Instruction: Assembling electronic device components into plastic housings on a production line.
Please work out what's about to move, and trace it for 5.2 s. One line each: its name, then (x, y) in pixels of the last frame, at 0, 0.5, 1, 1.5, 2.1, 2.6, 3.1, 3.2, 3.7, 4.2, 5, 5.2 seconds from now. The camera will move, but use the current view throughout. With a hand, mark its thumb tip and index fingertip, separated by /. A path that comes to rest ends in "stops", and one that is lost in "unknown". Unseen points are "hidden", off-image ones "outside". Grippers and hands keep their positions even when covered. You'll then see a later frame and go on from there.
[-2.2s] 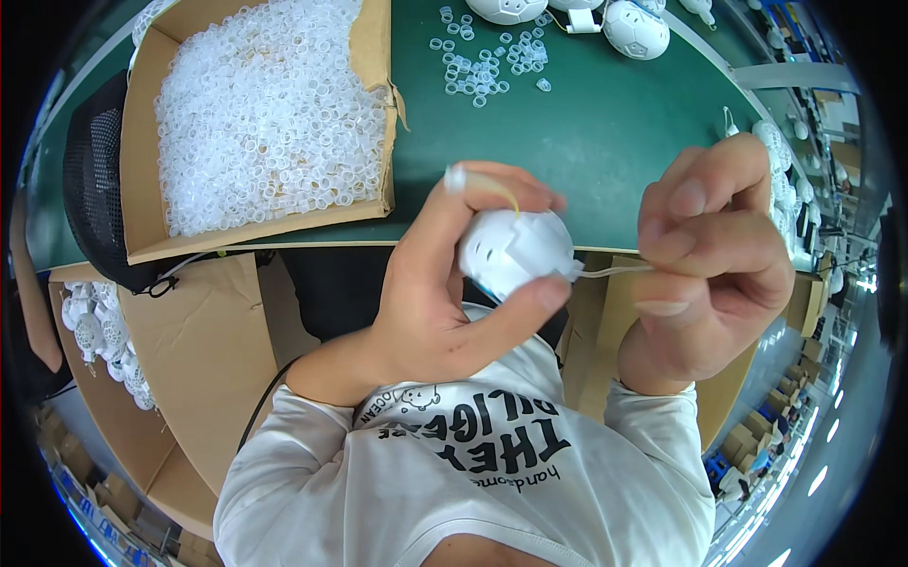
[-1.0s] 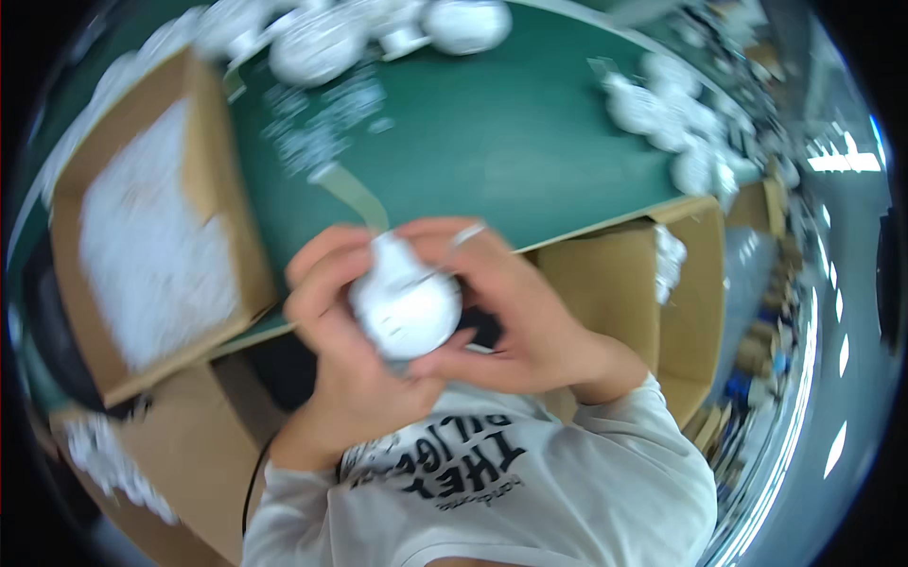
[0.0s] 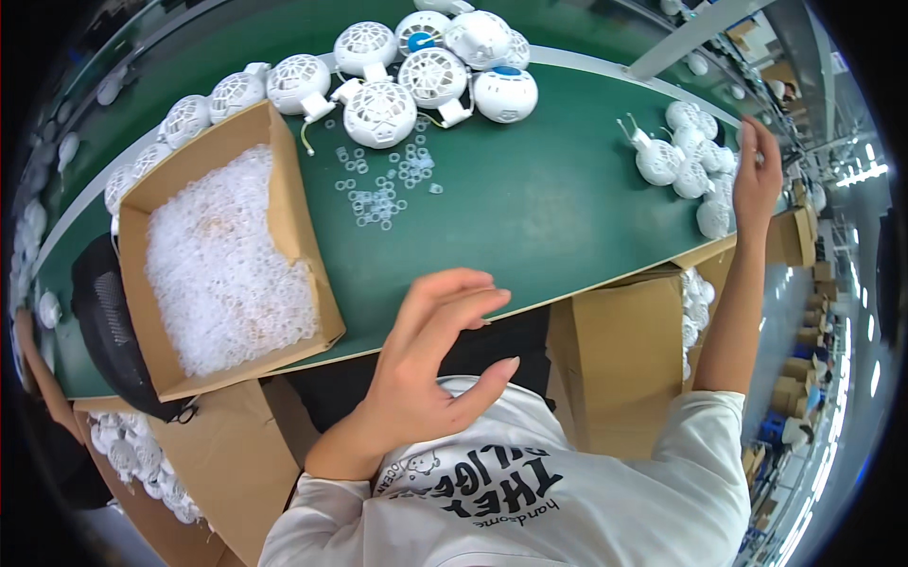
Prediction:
white ball-shaped fan housing with wires: (505, 94) (531, 131) (427, 336) (456, 363) (465, 380) (444, 371) (439, 364) (438, 362) (418, 357) (419, 361) (464, 349) (466, 355)
small clear plastic ring: hidden hidden hidden hidden hidden hidden hidden (358, 243) (436, 283) (455, 327) (436, 357) (425, 371)
left hand: (507, 356)/(502, 292) (460, 411)/(441, 336) (373, 404)/(349, 331) (433, 431)/(382, 344) (430, 427)/(400, 356) (393, 417)/(407, 370) (391, 390)/(403, 349) (398, 386)/(405, 348) (387, 366)/(387, 328) (390, 372)/(391, 335) (415, 383)/(407, 337) (419, 390)/(405, 349)
right hand: (737, 134)/(741, 121) (504, 188)/(516, 120) (395, 400)/(377, 360) (426, 365)/(428, 350) (381, 404)/(373, 367) (367, 250)/(358, 239) (375, 241)/(369, 232) (380, 241)/(371, 232) (438, 292)/(432, 272) (458, 337)/(455, 302) (426, 401)/(424, 350) (412, 418)/(412, 363)

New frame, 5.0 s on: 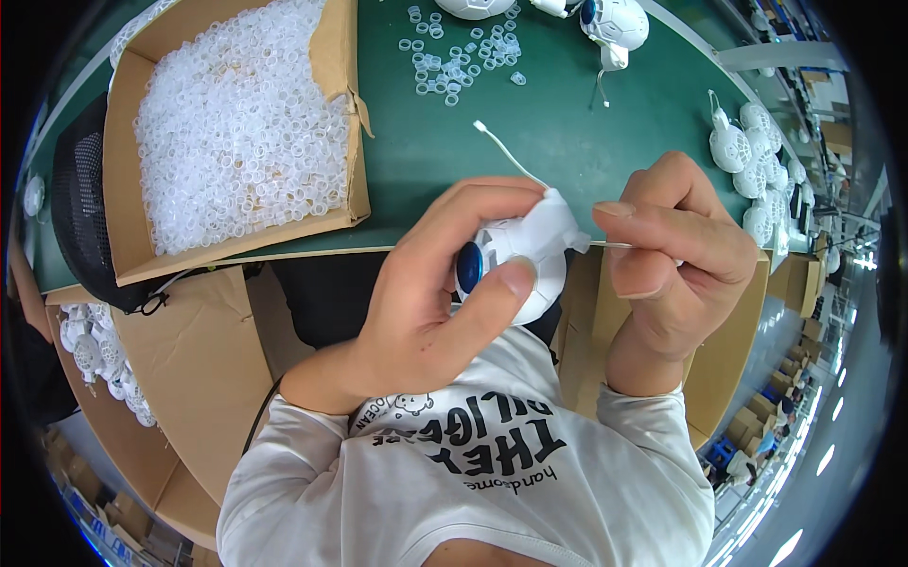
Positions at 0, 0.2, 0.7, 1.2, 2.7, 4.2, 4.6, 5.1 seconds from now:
white ball-shaped fan housing with wires: (514, 265) (486, 276) (455, 289) (448, 284) (426, 300) (432, 288) (459, 293) (479, 264)
small clear plastic ring: (580, 242) (553, 261) hidden hidden hidden hidden hidden hidden
small clear plastic ring: hidden hidden hidden hidden hidden (563, 159) (579, 205) (552, 251)
left hand: (532, 278)/(533, 201) (531, 292)/(526, 220) (505, 309)/(493, 245) (505, 305)/(491, 245) (470, 316)/(511, 240) (471, 291)/(505, 234) (502, 304)/(534, 245) (527, 284)/(510, 190)
right hand: (612, 306)/(598, 217) (576, 337)/(568, 237) (530, 389)/(541, 299) (524, 386)/(531, 303) (475, 53)/(467, 38) (592, 160)/(566, 141) (595, 209)/(586, 173) (608, 277)/(632, 209)

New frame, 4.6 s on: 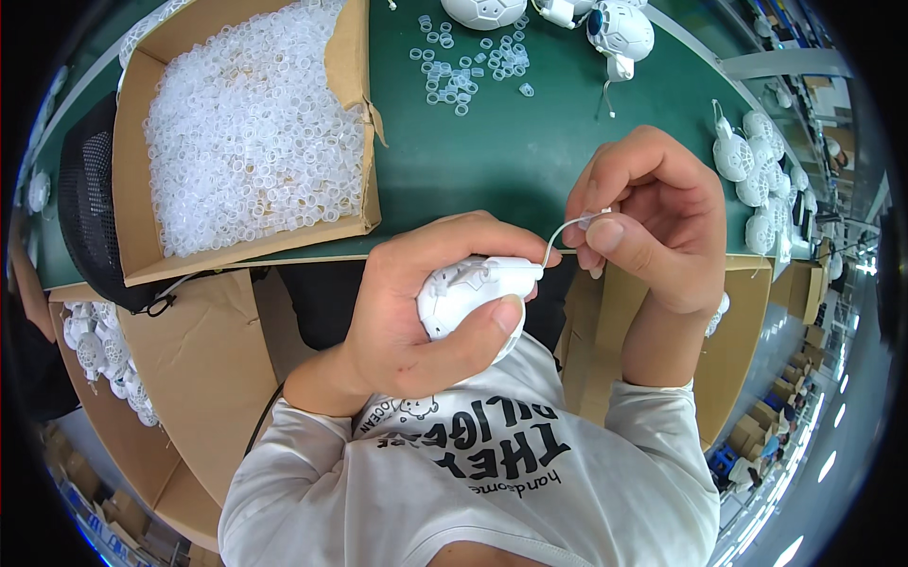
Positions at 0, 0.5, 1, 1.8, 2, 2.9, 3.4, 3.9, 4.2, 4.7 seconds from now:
white ball-shaped fan housing with wires: (472, 302) (493, 275) (463, 296) (433, 297) (425, 302) (431, 309) (460, 305) (762, 199) (816, 204) hidden
small clear plastic ring: (586, 221) (560, 263) hidden hidden hidden hidden hidden hidden hidden hidden
left hand: (513, 312)/(542, 257) (535, 294)/(520, 205) (518, 321)/(510, 256) (478, 319)/(480, 261) (446, 307)/(476, 253) (456, 322)/(483, 269) (506, 356)/(490, 243) (723, 312)/(668, 146) (711, 301)/(720, 200) (697, 302)/(720, 197)
right hand: (600, 225)/(592, 191) (611, 290)/(634, 227) (541, 349)/(584, 269) (534, 363)/(577, 283) (518, 371)/(568, 296) (520, 398)/(568, 314) (513, 430)/(551, 222) (735, 218)/(765, 182) (806, 195)/(823, 204) (783, 106)/(799, 78)

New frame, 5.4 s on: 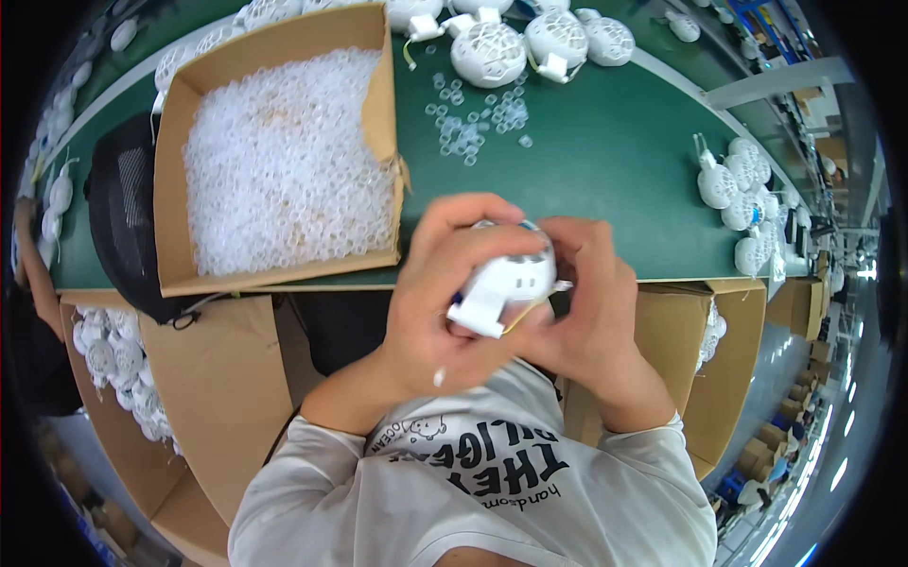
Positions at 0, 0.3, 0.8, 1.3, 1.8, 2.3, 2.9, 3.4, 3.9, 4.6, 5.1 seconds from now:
white ball-shaped fan housing with wires: (508, 272) (484, 329) (480, 328) (475, 326) (479, 327) (487, 337) (498, 330) (506, 297) (504, 311) (498, 324) (487, 312)
small clear plastic ring: (525, 140) (525, 140) (528, 140) (561, 218) (564, 244) (534, 279) (534, 294) (552, 284) hidden hidden hidden
left hand: (542, 340)/(531, 233) (506, 348)/(512, 279) (485, 307)/(497, 278) (478, 292)/(486, 258) (503, 295)/(514, 265) (478, 305)/(499, 274) (461, 312)/(484, 282) (492, 300)/(481, 248) (489, 309)/(487, 269) (487, 325)/(483, 279) (502, 319)/(492, 261)
right hand: (486, 309)/(538, 219) (543, 254)/(536, 186) (518, 152)/(519, 134) (523, 222)/(523, 200) (537, 250)/(539, 221) (534, 266)/(530, 233) (505, 289)/(514, 265) (518, 307)/(550, 277) (488, 322)/(524, 283) (489, 333)/(527, 293) (563, 277)/(582, 230)

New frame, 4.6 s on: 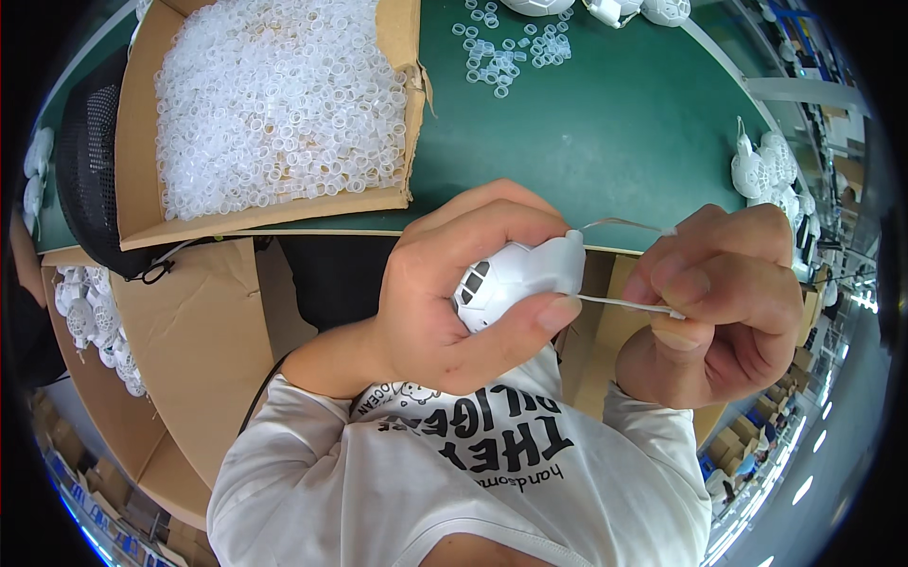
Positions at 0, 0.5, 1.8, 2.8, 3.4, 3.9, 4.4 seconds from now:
white ball-shaped fan housing with wires: (516, 283) (531, 264) (556, 274) (563, 296) (531, 283) (498, 282) (695, 275)
left hand: (559, 314)/(560, 244) (584, 308)/(577, 219) (592, 297)/(593, 227) (606, 311)/(598, 248) (585, 309)/(570, 253) (556, 309)/(551, 258) (756, 315)/(647, 162)
right hand: (621, 360)/(666, 290) (715, 274)/(741, 211) (658, 250)/(679, 208) (658, 374)/(655, 273) (644, 349)/(637, 260) (615, 345)/(610, 267) (648, 351)/(709, 193)

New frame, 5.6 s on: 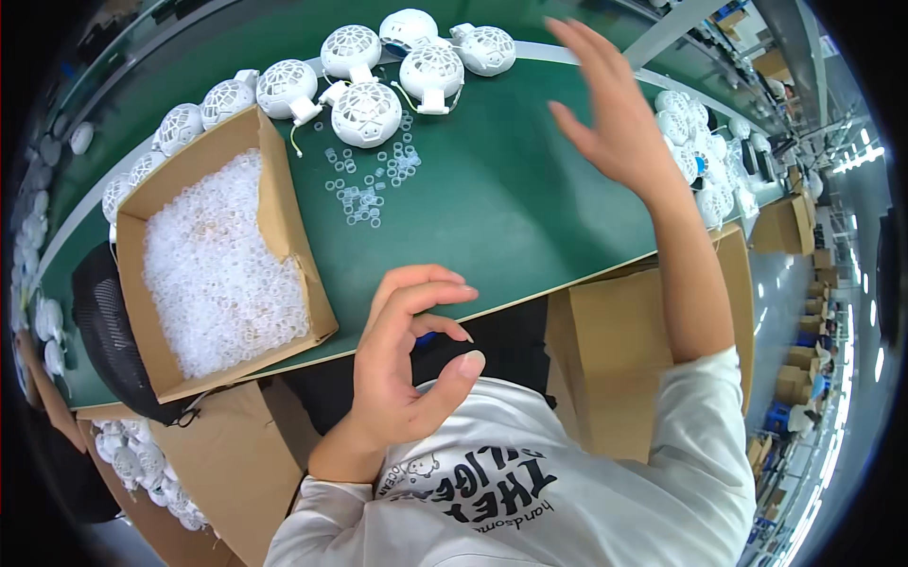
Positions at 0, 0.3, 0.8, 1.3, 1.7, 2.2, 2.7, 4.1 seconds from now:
white ball-shaped fan housing with wires: (487, 50) (500, 59) (408, 343) (422, 368) (426, 375) (429, 390) (406, 380) (399, 355)
left hand: (476, 359)/(462, 290) (439, 393)/(420, 317) (395, 416)/(350, 308) (396, 439)/(372, 335) (405, 425)/(402, 354) (407, 427)/(405, 353) (367, 426)/(376, 361) (377, 365)/(381, 317)
right hand: (565, 95)/(559, 30) (495, 89)/(485, 30) (390, 396)/(368, 311) (415, 351)/(401, 341) (407, 345)/(402, 331) (379, 388)/(368, 369) (316, 278)/(312, 268) (467, 237)/(455, 220)

